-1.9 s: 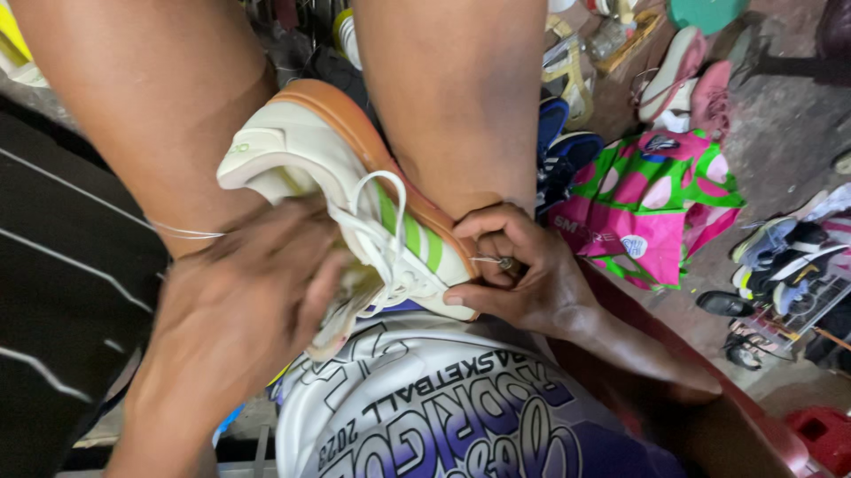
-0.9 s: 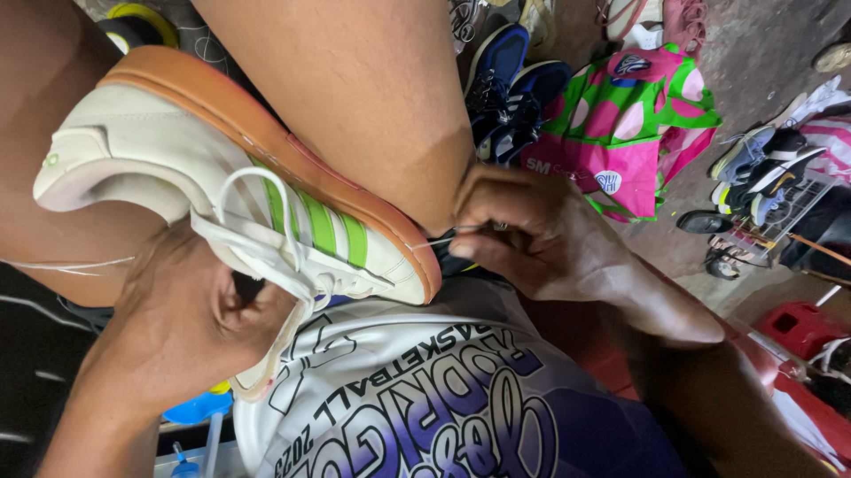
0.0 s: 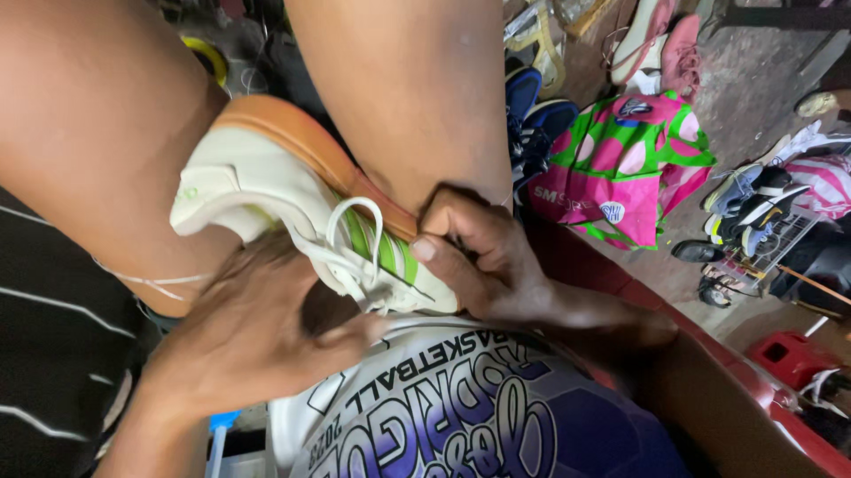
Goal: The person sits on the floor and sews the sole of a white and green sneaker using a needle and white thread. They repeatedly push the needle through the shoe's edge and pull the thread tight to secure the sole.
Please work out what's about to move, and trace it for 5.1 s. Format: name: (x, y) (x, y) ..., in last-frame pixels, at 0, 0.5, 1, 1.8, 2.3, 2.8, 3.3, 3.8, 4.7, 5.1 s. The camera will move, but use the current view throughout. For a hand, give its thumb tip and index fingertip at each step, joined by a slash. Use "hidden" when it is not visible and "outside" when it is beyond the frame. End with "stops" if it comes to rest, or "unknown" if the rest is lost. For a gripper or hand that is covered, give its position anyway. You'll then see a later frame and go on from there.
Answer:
white and green sneaker: (312, 206) (259, 214) (247, 212) (262, 206) (268, 203) (280, 211) (284, 211) (288, 215) (298, 231) (298, 231)
wooden-handled sewing awl: (488, 220) (546, 168) (493, 210) (418, 269) (420, 265) (419, 265) (431, 268) (415, 268) (439, 269) (443, 270)
white thread: (153, 280) (475, 227) (453, 217) (453, 217) (453, 217) (453, 217) (453, 217) (453, 217) (238, 301) (255, 310)
left hand: (380, 320)/(367, 256) (368, 317)/(350, 297) (353, 304)/(332, 279) (360, 288)/(333, 278) (371, 281)/(354, 285) (381, 286)/(374, 287) (381, 287)/(374, 292) (380, 287)/(369, 283) (244, 318)/(212, 285) (233, 332)/(207, 322)
right hand: (415, 245)/(435, 258) (554, 183)/(533, 178) (482, 261)/(461, 246) (462, 282)/(428, 253) (456, 278)/(423, 249) (451, 274)/(424, 255) (448, 268)/(438, 262) (414, 274)/(428, 268) (458, 279)/(444, 262) (458, 277)/(442, 262)

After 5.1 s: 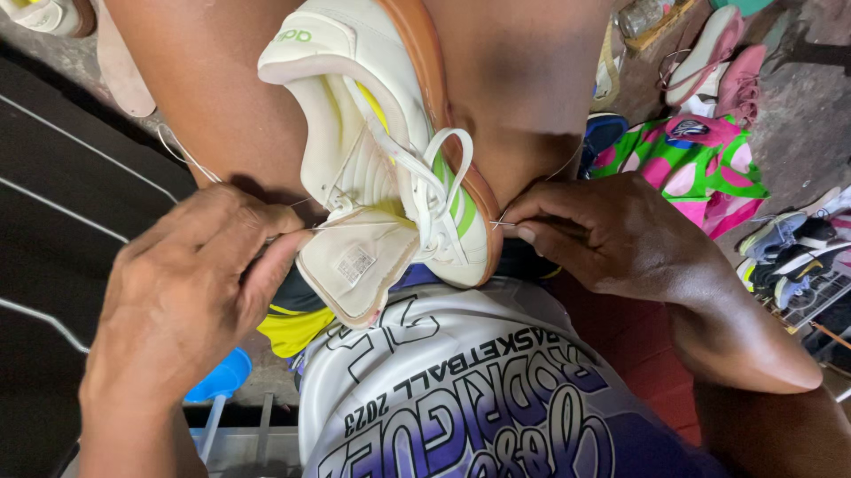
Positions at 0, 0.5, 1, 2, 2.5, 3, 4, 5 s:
white and green sneaker: (388, 153) (388, 153) (376, 133) (366, 124) (372, 121) (424, 113) (372, 144) (410, 129)
wooden-handled sewing awl: (512, 226) (508, 226) (503, 229) (549, 204) (573, 192) hidden hidden (601, 218)
white thread: (326, 226) (354, 209) (540, 180) (549, 156) (519, 207) (544, 183) (518, 256) (548, 216)
left hand: (300, 244)/(277, 227) (332, 194)/(348, 222) (403, 232)/(400, 204) (427, 218)/(412, 197) (407, 235)/(411, 192) (583, 225)/(571, 185) (528, 282)/(530, 164) (387, 213)/(404, 170)
right hand: (528, 235)/(512, 218) (516, 238)/(511, 220) (513, 245)/(511, 232) (511, 228)/(517, 203) (559, 195)/(619, 188) (553, 245)/(620, 227) (520, 226)/(525, 222) (599, 219)/(575, 169)

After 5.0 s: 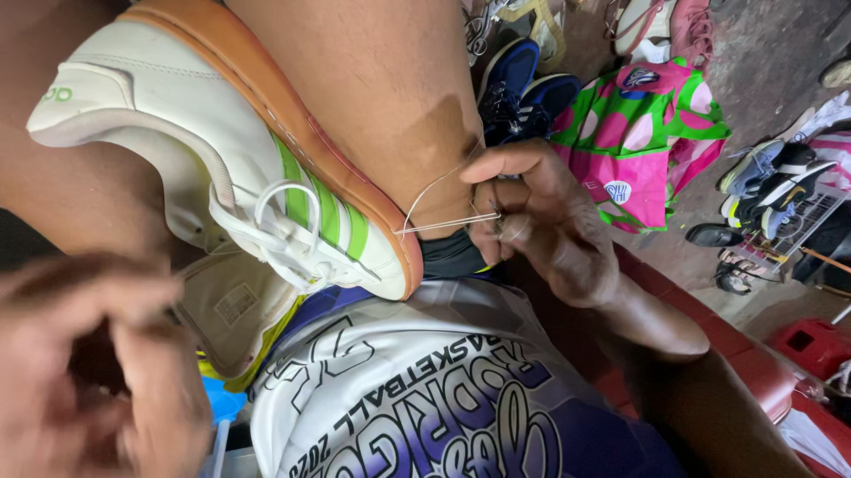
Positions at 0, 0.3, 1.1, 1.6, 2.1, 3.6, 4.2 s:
white and green sneaker: (246, 166) (240, 167) (245, 171) (256, 173) (214, 188) (238, 166) (255, 168)
wooden-handled sewing awl: (503, 216) (448, 252) (438, 243) (449, 243) hidden (421, 213) (356, 172)
white thread: (445, 223) (411, 234) (127, 241) (435, 202) (400, 232) (392, 216) (100, 258)
left hand: (241, 260)/(247, 212) (279, 264)/(247, 253) (180, 290)/(153, 281) (284, 272)/(271, 247) (87, 315)/(67, 337) (294, 269)/(282, 224) (293, 275)/(285, 247)
right hand: (498, 218)/(469, 167) (403, 303)/(394, 209) (375, 283)/(381, 216) (397, 290)/(391, 191) (439, 289)/(412, 197) (389, 234)/(404, 239) (309, 196)/(344, 215)

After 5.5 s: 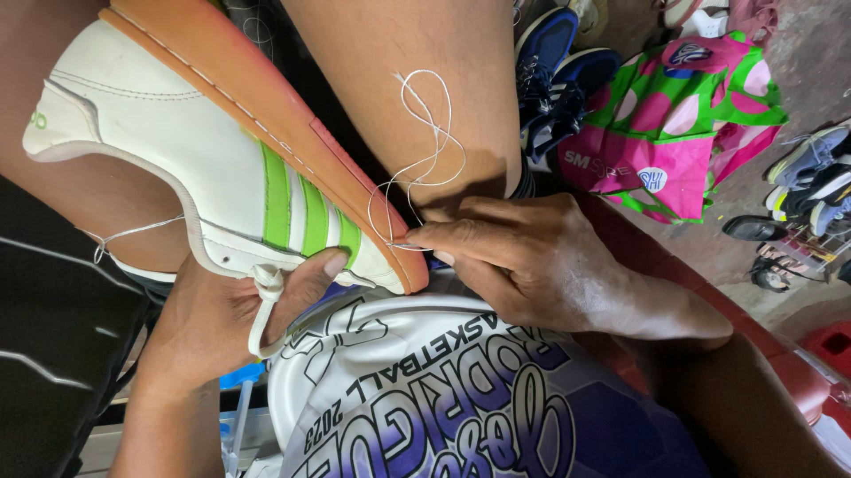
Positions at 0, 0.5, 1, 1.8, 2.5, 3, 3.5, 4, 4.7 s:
white and green sneaker: (239, 166) (237, 166) (241, 163) (238, 164) (239, 167) (240, 171) (236, 167) (230, 174) (243, 199)
wooden-handled sewing awl: (410, 242) (406, 245) (402, 250) (406, 229) (401, 228) (393, 231) (398, 232) (393, 242) (401, 238)
white thread: (419, 159) (442, 157) (437, 138) (437, 138) (437, 138) (437, 138) (437, 138) (437, 138) (72, 262)
left hand: (336, 266)/(337, 236) (338, 261)/(337, 246) (339, 260)/(338, 243) (348, 261)/(339, 252) (353, 257)/(351, 249) (354, 259)/(352, 250) (351, 258)/(350, 248) (303, 276)/(281, 220) (270, 263)/(262, 228)
right hand: (461, 251)/(417, 229) (586, 178)/(556, 146) (430, 248)/(402, 229) (459, 242)/(416, 212) (442, 246)/(415, 220) (441, 250)/(408, 219) (429, 245)/(416, 234) (412, 246)/(419, 236) (417, 242)/(414, 226)

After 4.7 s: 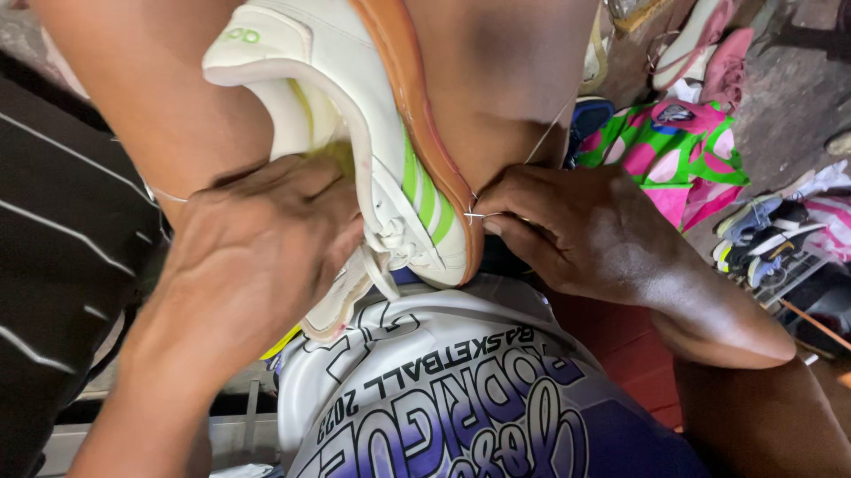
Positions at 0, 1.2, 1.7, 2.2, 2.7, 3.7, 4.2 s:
white and green sneaker: (366, 153) (351, 158) (351, 158) (351, 135) (334, 135) (350, 124) (344, 131)
wooden-handled sewing awl: (484, 215) (521, 222) (496, 214) (550, 210) (550, 210) (550, 210) (541, 238)
white thread: (170, 197) (295, 217) (250, 233) (498, 191) (599, 199) (478, 220) (477, 224)
left hand: (358, 225)/(354, 191) (254, 231)/(240, 210) (156, 194)/(155, 201) (336, 169)/(328, 159) (341, 202)/(328, 194) (335, 226)/(349, 173) (333, 207)/(324, 192)
right hand: (489, 224)/(489, 208) (502, 218)/(507, 152) (496, 192)/(461, 173) (554, 199)/(558, 181) (703, 208)/(687, 200) (496, 226)/(518, 202) (535, 278)/(510, 221)

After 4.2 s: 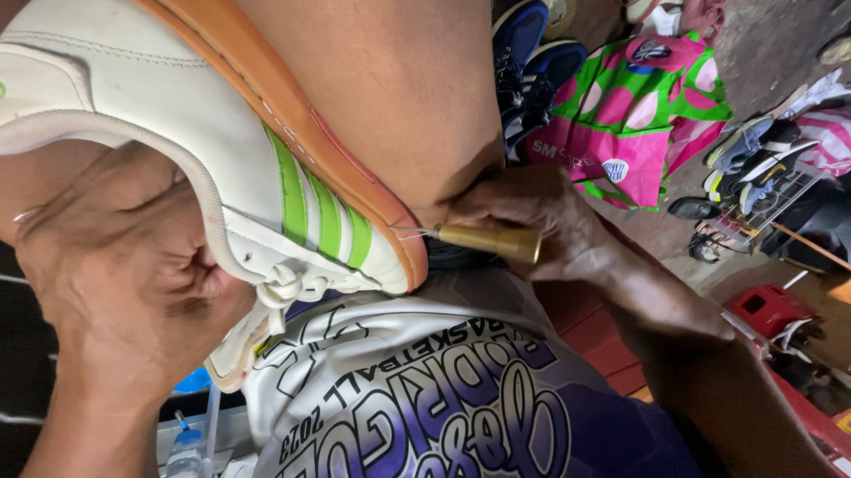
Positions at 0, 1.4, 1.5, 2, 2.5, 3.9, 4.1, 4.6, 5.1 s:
white and green sneaker: (233, 153) (186, 212) (186, 212) (236, 160) (229, 166) (241, 162) (234, 163) (219, 178) (223, 159)
wooden-handled sewing awl: (484, 240) (414, 254) (414, 254) (400, 232) (404, 233) (390, 229) (436, 212) (465, 219) hidden
white thread: (410, 235) (89, 336) (108, 263) (10, 262) (48, 267) (63, 265) (412, 217) (422, 227) (414, 233)
left hand: (245, 236)/(226, 224) (46, 336)/(101, 338) (70, 265)/(138, 266) (274, 249)/(276, 235) (288, 253)/(280, 210) (299, 258)/(292, 235) (300, 261)/(292, 242) (351, 400)/(350, 351) (379, 280)/(378, 257)
right hand: (491, 275)/(456, 217) (338, 364)/(327, 347) (367, 382)/(337, 379) (431, 232)/(435, 210) (426, 236)/(416, 225) (396, 247)/(429, 222) (407, 241)/(486, 209) (446, 244)/(516, 218) (436, 299)/(448, 220)

